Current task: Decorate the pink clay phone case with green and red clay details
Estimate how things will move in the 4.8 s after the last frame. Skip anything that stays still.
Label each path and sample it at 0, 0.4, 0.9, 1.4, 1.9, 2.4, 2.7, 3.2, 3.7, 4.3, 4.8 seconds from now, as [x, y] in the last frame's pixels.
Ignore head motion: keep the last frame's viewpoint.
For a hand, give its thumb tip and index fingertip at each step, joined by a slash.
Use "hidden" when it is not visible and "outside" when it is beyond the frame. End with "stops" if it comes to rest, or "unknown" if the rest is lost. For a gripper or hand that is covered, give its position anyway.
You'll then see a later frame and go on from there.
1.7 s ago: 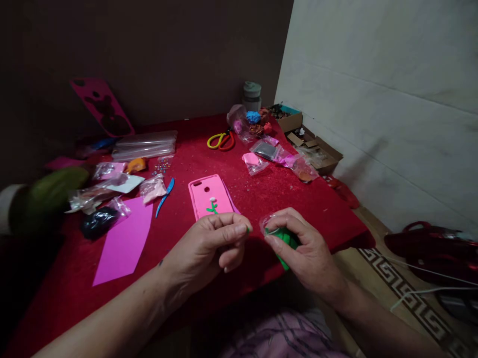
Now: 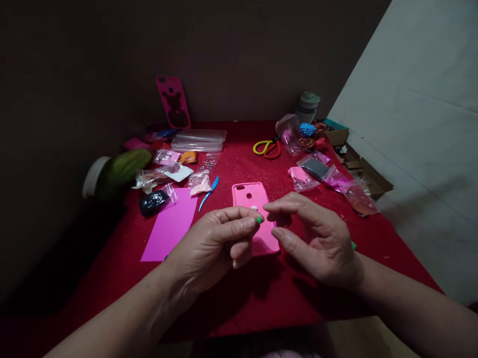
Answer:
small piece of green clay: [259, 219] [261, 224] [261, 225] [261, 225] [263, 224] [261, 227] [262, 226] [259, 227] [260, 224] [271, 213] [271, 211]
left hand: [263, 221]/[260, 230] [264, 224]/[252, 240] [262, 226]/[259, 238] [262, 226]/[252, 239] [263, 226]/[253, 240] [263, 227]/[257, 240] [263, 227]/[257, 239] [262, 225]/[257, 238] [260, 225]/[258, 238] [240, 206]/[249, 205] [250, 208]/[252, 202]
right hand: [277, 229]/[266, 213] [269, 228]/[255, 221] [266, 227]/[258, 227] [264, 227]/[260, 226] [262, 228]/[260, 224] [262, 233]/[259, 228] [262, 232]/[261, 228] [262, 232]/[257, 228] [264, 228]/[259, 226] [273, 215]/[272, 217] [271, 212]/[272, 211]

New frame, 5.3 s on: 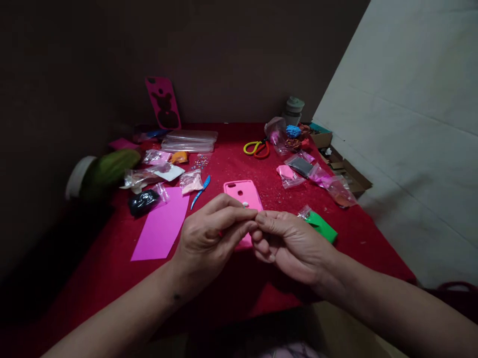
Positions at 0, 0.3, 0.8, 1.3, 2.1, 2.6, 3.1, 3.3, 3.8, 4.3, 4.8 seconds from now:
bag of green clay: [320, 226] [320, 226] [326, 241] [338, 255] [337, 258] [339, 257] [338, 255] [339, 256] [340, 256] [343, 261] [343, 285]
left hand: [256, 222]/[265, 218] [256, 220]/[260, 221] [307, 235]/[307, 239] [315, 250]/[319, 254] [308, 248]/[309, 260] [305, 254]/[311, 262] [314, 262]/[305, 266] [317, 262]/[308, 261] [317, 264]/[315, 263] [324, 261]/[314, 263] [311, 260]/[304, 271]
right hand: [250, 218]/[252, 227] [298, 231]/[300, 206] [315, 245]/[324, 213] [321, 257]/[328, 225] [320, 260]/[326, 231] [319, 260]/[324, 229] [316, 258]/[323, 228] [316, 258]/[323, 228] [320, 260]/[326, 227] [321, 264]/[327, 227] [335, 257]/[329, 265]

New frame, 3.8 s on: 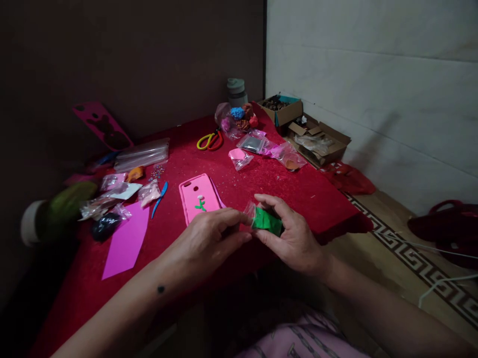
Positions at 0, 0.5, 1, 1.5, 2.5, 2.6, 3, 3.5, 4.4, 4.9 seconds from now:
bag of green clay: [264, 220] [264, 222] [255, 244] [242, 253] [238, 261] [235, 255] [257, 205] [248, 193] [244, 191] [244, 191]
bag of white clay: [128, 190] [128, 190] [128, 190] [128, 190] [128, 190] [128, 190] [130, 190] [133, 189] [212, 217] [237, 256]
left hand: [249, 232]/[252, 232] [251, 228]/[248, 233] [239, 231]/[235, 243] [235, 236]/[231, 249] [232, 242]/[230, 247] [234, 241]/[233, 245] [129, 199]/[139, 195] [124, 195]/[128, 198] [177, 225]/[174, 212] [214, 253]/[219, 271]
right hand: [259, 228]/[254, 198] [257, 231]/[256, 197] [252, 222]/[252, 231] [244, 230]/[248, 237] [230, 232]/[246, 242] [226, 234]/[243, 242] [239, 188]/[255, 192] [232, 172]/[237, 179] [195, 223]/[206, 230] [223, 248]/[230, 256]

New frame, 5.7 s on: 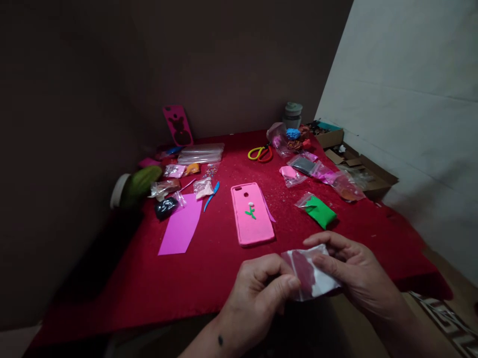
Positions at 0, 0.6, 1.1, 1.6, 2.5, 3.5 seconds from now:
bag of white clay: [311, 272] [297, 262] [290, 263] [293, 262] [287, 259] [287, 252]
left hand: [298, 275]/[288, 298] [315, 301]/[302, 313] [321, 308]/[301, 313] [310, 293]/[304, 309] [296, 291]/[294, 297] [291, 279]/[287, 285]
right hand: [308, 254]/[304, 244] [303, 286]/[311, 301] [303, 284]/[302, 297] [307, 277]/[307, 296] [299, 275]/[299, 291] [293, 269]/[294, 284]

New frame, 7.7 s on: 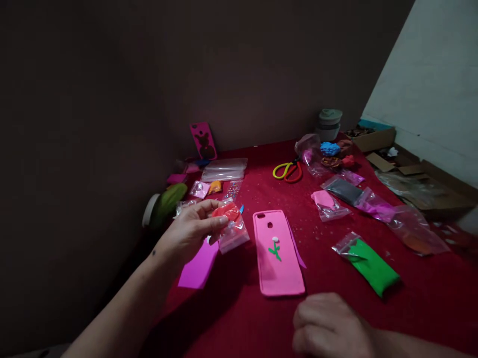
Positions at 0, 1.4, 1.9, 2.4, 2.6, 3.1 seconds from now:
bag of red clay: [229, 223] [313, 350] outside outside outside [345, 351]
left hand: [234, 220]/[226, 210] outside outside outside outside outside

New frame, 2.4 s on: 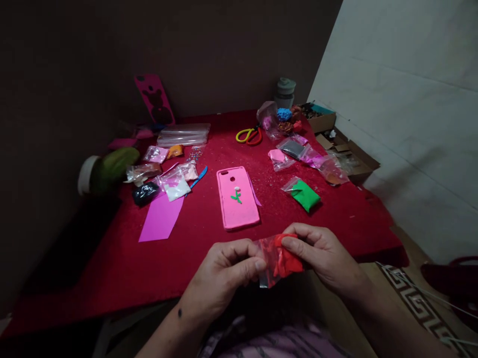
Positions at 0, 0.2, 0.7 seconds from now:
bag of red clay: [279, 259] [279, 254] [278, 239]
left hand: [267, 261]/[262, 276] [267, 256]/[260, 273] [288, 259]/[276, 271]
right hand: [277, 239]/[282, 252] [284, 234]/[286, 239] [279, 265]/[278, 277]

